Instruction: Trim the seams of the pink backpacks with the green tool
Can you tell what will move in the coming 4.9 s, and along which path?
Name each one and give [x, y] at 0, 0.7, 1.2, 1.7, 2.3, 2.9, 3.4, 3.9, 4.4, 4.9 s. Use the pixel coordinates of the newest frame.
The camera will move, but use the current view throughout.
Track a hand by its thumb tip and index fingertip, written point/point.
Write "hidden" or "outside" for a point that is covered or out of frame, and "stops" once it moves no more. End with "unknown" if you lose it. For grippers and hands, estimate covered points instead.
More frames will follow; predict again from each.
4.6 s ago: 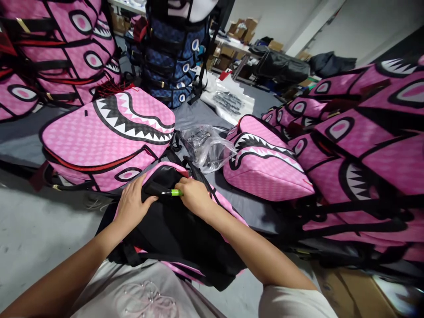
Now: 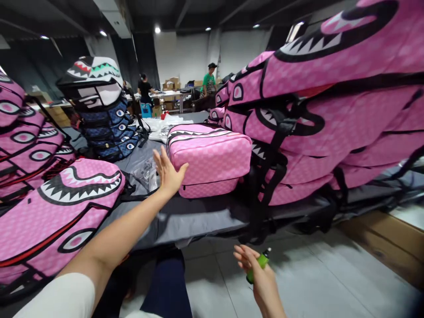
pink shark backpack: [60, 216] [60, 216] [60, 216] [60, 216] [60, 216] [28, 217] outside [57, 272] [27, 271] [11, 274]
green pen-shaped trimming tool: [258, 266] [236, 188] [239, 182] [225, 189] [205, 197] [184, 236] [176, 256] [159, 232] [83, 273] [128, 252]
left hand: [186, 166]/[166, 148] [183, 165]/[168, 150] [178, 160]/[171, 149] [175, 160]/[169, 149] [168, 171]/[161, 159] [68, 244]/[62, 227] [48, 233]/[51, 229] outside/[15, 303] [92, 292]/[97, 269] [105, 245]/[114, 233]
right hand: [243, 245]/[242, 245] [227, 185]/[232, 181] [227, 177]/[233, 175] [217, 184]/[222, 184] [199, 190]/[209, 182] [174, 231]/[176, 228] [166, 251]/[167, 248] [148, 227]/[148, 223] [89, 260]/[90, 257] [129, 244]/[129, 238]

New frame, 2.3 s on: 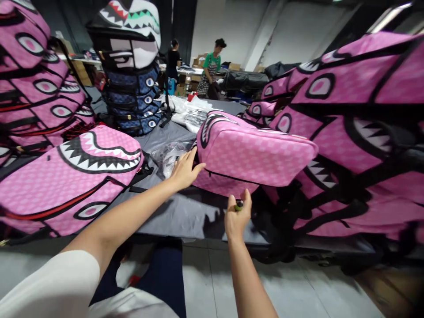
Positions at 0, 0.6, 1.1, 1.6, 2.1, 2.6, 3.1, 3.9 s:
pink shark backpack: [76, 178] [83, 175] [78, 178] [107, 225] [106, 218] [116, 220] [116, 230] [114, 222]
green pen-shaped trimming tool: [238, 206] [206, 241] [194, 261] [184, 234] [98, 247] [144, 240] [147, 232] [145, 219]
left hand: [203, 166]/[197, 148] [86, 213]/[81, 194] [68, 200]/[71, 194] [12, 257]/[35, 252] [104, 266]/[110, 244] [124, 229]/[134, 219] [146, 187]/[140, 183] [139, 209]/[141, 200]
right hand: [233, 197]/[245, 190] [195, 234]/[195, 228] [185, 253]/[183, 247] [174, 225]/[171, 219] [105, 237]/[106, 233] [147, 233]/[147, 225] [147, 229]/[145, 225] [141, 205]/[144, 194]

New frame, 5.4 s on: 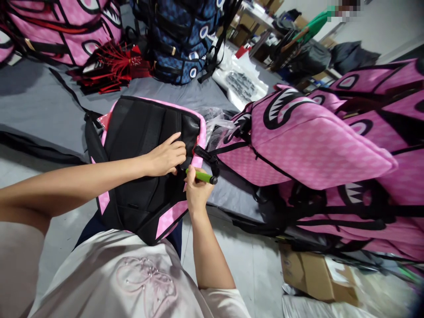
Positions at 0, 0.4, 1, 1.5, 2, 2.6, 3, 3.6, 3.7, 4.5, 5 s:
pink shark backpack: [149, 166] [149, 166] [148, 165] [153, 177] [154, 186] [172, 219] [165, 218] [168, 207] [168, 206] [163, 202] [164, 201]
green pen-shaped trimming tool: [202, 176] [203, 174] [202, 173] [201, 175] [233, 196] [228, 208] [197, 205] [206, 209] [202, 210] [209, 188] [202, 187]
left hand: [178, 169]/[179, 162] [177, 169]/[178, 163] [178, 170]/[179, 162] [180, 168]/[180, 161] [185, 185]/[175, 169] [177, 182]/[172, 176] [173, 159]/[192, 130] [172, 174]/[214, 147] [172, 172]/[213, 145] [179, 163]/[202, 138] [181, 161]/[207, 138]
right hand: [190, 165]/[186, 170] [189, 164]/[186, 170] [189, 165]/[186, 170] [186, 165]/[186, 170] [212, 186]/[205, 175] [207, 203]/[207, 184] [184, 192]/[187, 178] [198, 202]/[196, 183] [196, 202]/[194, 184] [196, 182]/[195, 176] [195, 187]/[189, 180]

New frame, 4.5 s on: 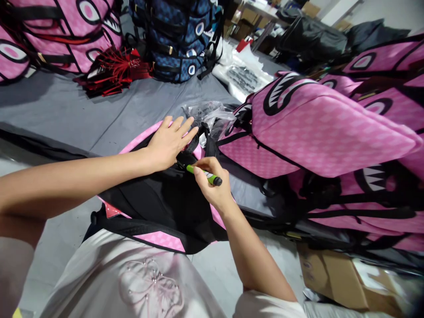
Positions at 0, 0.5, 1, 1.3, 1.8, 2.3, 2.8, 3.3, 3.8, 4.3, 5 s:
pink shark backpack: [162, 193] [163, 191] [164, 191] [163, 189] [163, 190] [162, 190] [162, 190] [162, 191] [161, 192] [170, 200] [170, 198]
green pen-shaped trimming tool: [205, 175] [199, 175] [196, 171] [192, 171] [194, 174] [195, 172] [194, 172] [194, 174] [195, 175] [182, 177] [182, 172]
left hand: [177, 154]/[197, 128] [179, 153]/[202, 128] [182, 153]/[205, 129] [183, 152]/[204, 129] [183, 152]/[203, 130] [184, 153]/[201, 130] [181, 153]/[200, 132] [181, 151]/[199, 133] [176, 154]/[198, 134] [155, 160]/[186, 126] [151, 145]/[181, 125]
right hand: [191, 169]/[191, 164] [192, 175]/[186, 169] [188, 173]/[181, 167] [186, 173]/[178, 167] [187, 173]/[179, 168] [189, 173]/[179, 170] [184, 169]/[183, 168] [183, 167]/[183, 168] [186, 168]/[184, 171] [174, 171]/[171, 176] [173, 167]/[172, 167]

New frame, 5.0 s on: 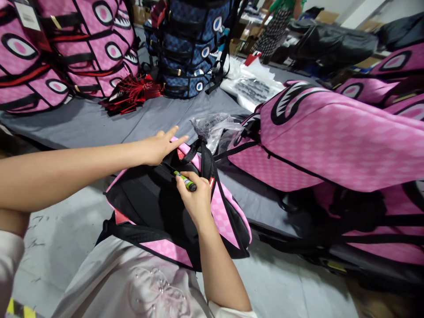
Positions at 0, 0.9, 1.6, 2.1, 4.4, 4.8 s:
pink shark backpack: [176, 208] [178, 204] [175, 203] [174, 203] [166, 194] [166, 196]
green pen-shaped trimming tool: [186, 181] [171, 172] [171, 173] [173, 173] hidden hidden
left hand: [158, 156]/[186, 137] [157, 155]/[174, 131] [157, 155]/[174, 132] stops
right hand: [178, 177]/[177, 176] [166, 170]/[163, 167] [166, 171]/[162, 166] [165, 171]/[161, 166] [197, 153]/[199, 153] [205, 151]/[203, 148]

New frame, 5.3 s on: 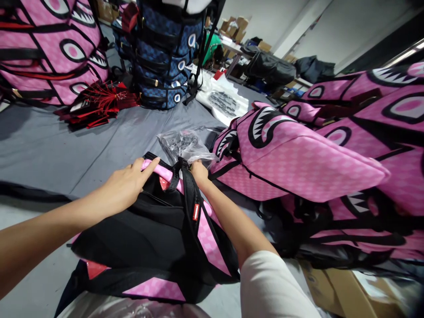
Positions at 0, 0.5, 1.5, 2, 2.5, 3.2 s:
pink shark backpack: [154, 237] [154, 239] [165, 299] [157, 262] [158, 254] [160, 259]
green pen-shaped trimming tool: hidden hidden [213, 232] [171, 202] [193, 203] [171, 189]
small black and pink card: hidden [203, 162] [171, 217] [155, 196] hidden hidden
left hand: [137, 185]/[157, 160] [138, 186]/[156, 160] [176, 224]/[161, 214] [129, 213]/[117, 180] [130, 210]/[118, 185] [127, 207]/[114, 182]
right hand: [186, 170]/[191, 165] [198, 164]/[196, 165] [187, 225]/[181, 217] [169, 204]/[162, 201] [159, 209]/[155, 208] [130, 196]/[125, 192]

